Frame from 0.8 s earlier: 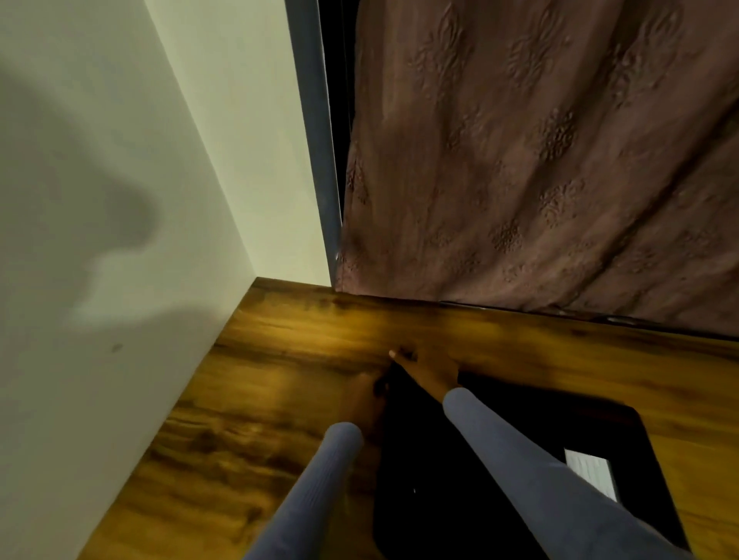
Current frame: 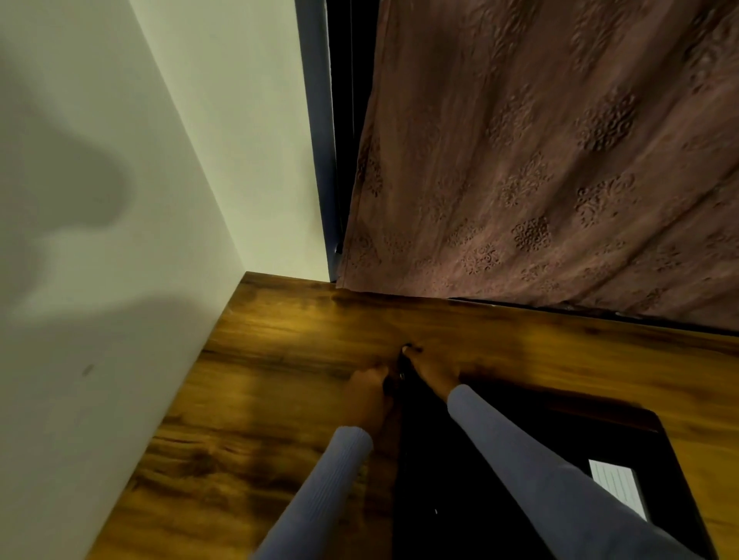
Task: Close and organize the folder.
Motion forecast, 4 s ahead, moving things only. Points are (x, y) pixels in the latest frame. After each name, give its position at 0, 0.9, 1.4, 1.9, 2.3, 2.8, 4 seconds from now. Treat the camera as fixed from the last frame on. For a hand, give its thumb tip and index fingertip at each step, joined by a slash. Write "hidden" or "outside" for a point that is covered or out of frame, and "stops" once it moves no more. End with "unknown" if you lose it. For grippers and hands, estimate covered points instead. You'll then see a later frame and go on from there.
black zippered folder with white label: (543, 479) (551, 507) (559, 510) (566, 525) (567, 529) (555, 514) (567, 518)
left hand: (382, 392)/(388, 389) (383, 490)/(386, 478) (377, 524)/(385, 512) outside outside outside outside
right hand: (405, 345)/(407, 354) outside/(465, 520) outside/(474, 523) outside/(462, 521) outside outside outside

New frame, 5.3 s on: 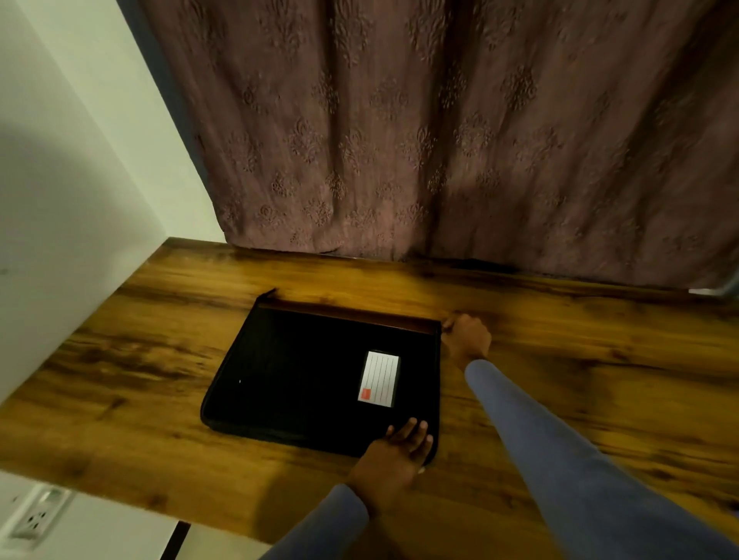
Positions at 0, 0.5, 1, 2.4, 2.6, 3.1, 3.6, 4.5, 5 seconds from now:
black zippered folder with white label: (333, 373) (329, 376) (355, 383) (345, 380) stops
bunch of pens: outside outside outside outside outside outside outside (475, 375) (454, 377)
left hand: (417, 497)/(416, 476) (351, 409)/(348, 379) (334, 426)/(337, 399) (363, 409)/(348, 397) (363, 412)/(348, 400) (435, 423)/(434, 394) (630, 505)/(622, 477) (406, 439)/(385, 376) (397, 440)/(386, 377)
right hand: (448, 331)/(448, 327) (395, 431)/(413, 398) (461, 388)/(455, 367) (379, 412)/(392, 376) (379, 413)/(392, 378) (451, 427)/(454, 407) outside (459, 378)/(467, 368) (445, 382)/(458, 377)

